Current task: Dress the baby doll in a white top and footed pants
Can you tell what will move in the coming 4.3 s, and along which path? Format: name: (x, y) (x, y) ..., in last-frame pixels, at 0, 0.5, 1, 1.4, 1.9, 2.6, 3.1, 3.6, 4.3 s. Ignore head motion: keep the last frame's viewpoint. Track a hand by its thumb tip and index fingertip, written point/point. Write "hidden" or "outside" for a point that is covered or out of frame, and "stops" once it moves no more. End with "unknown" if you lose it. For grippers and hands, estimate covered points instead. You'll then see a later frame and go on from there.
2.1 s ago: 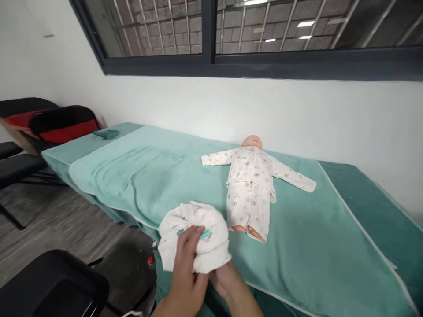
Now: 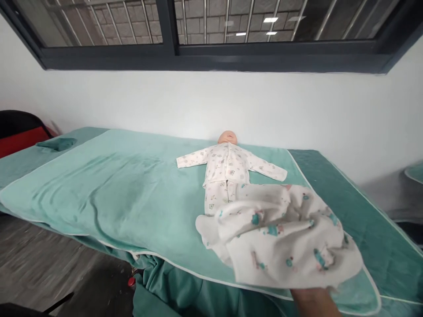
white clothes bundle with teal print: (281, 236) (288, 224) (294, 214) (291, 214) (319, 227) stops
white animal-print baby top: (227, 164) (227, 164) (227, 164) (227, 164) (228, 167) (226, 174) (228, 175) stops

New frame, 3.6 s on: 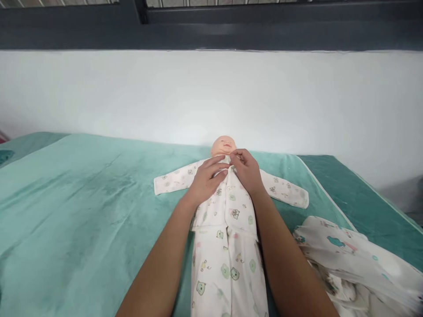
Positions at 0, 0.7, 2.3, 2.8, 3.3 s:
right hand: (232, 155)/(233, 157) (238, 168)/(230, 167) unknown

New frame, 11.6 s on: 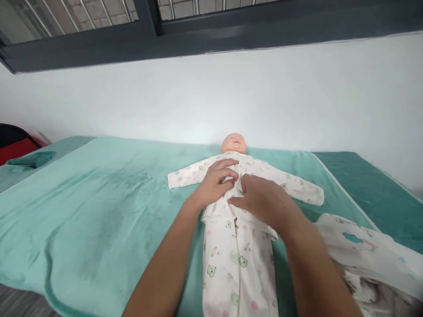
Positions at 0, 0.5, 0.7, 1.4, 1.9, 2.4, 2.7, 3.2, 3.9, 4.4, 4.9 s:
baby doll: (235, 203) (235, 203) (235, 203) (235, 203) (235, 203) (235, 203) (235, 203) (235, 203) (229, 190) (232, 193) (244, 189)
white animal-print baby top: (237, 185) (237, 185) (237, 185) (239, 186) (267, 180) (258, 170) (257, 166) (266, 180) (266, 176) (204, 192) (208, 190)
left hand: (230, 180)/(237, 184) (234, 185)/(235, 185) (236, 182)/(235, 184) (236, 181)/(232, 181) (192, 162)/(184, 162) (211, 166)/(218, 161) (207, 169)/(215, 159) (194, 169)/(202, 162) (196, 167)/(201, 162) (193, 168)/(199, 162) (189, 170)/(191, 163)
right hand: (235, 197)/(247, 195) (240, 188)/(246, 195) (243, 185)/(250, 195) (246, 174)/(250, 182) (310, 173)/(309, 178) (258, 171)/(258, 161) (258, 167)/(260, 156) (279, 171)/(270, 167) (209, 166)/(209, 161) (203, 170)/(207, 167) (218, 157)/(223, 155)

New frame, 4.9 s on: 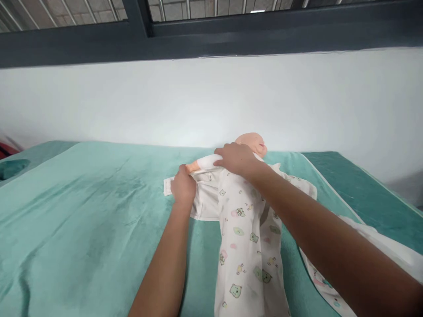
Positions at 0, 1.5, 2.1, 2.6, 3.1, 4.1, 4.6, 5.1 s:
baby doll: (246, 194) (243, 194) (238, 195) (231, 192) (219, 193) (225, 192) stops
white animal-print baby top: (206, 194) (197, 193) (272, 195) (271, 193) (266, 191) (274, 196) stops
white animal-print baby pants: (250, 245) (250, 245) (250, 245) (250, 245) (250, 245) (230, 235) (231, 256) (233, 272)
left hand: (186, 175)/(187, 167) (246, 170)/(254, 167) (264, 180)/(264, 174) (253, 167)/(254, 166) (239, 161)/(241, 162) (218, 174)/(213, 170) (210, 175)/(205, 179) (205, 213)/(202, 200)
right hand: (216, 161)/(220, 159) (271, 179)/(261, 166) (271, 174)/(264, 164) (282, 173)/(272, 166) (286, 172)/(279, 165) (237, 172)/(239, 168) (242, 176)/(254, 185) (250, 196)/(261, 205)

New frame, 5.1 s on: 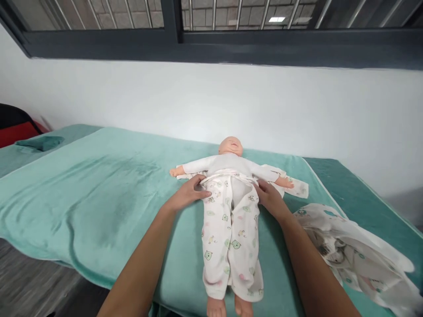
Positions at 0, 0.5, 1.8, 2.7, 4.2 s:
white animal-print baby pants: (231, 233) (234, 234) (236, 250) (236, 254) hidden
left hand: (212, 191)/(210, 182) (205, 182)/(201, 182) (216, 209)/(208, 212) (225, 271)/(224, 225) outside
right hand: (251, 183)/(259, 192) (249, 193)/(254, 197) (241, 221)/(249, 224) (232, 277)/(247, 239) (277, 304)/(290, 271)

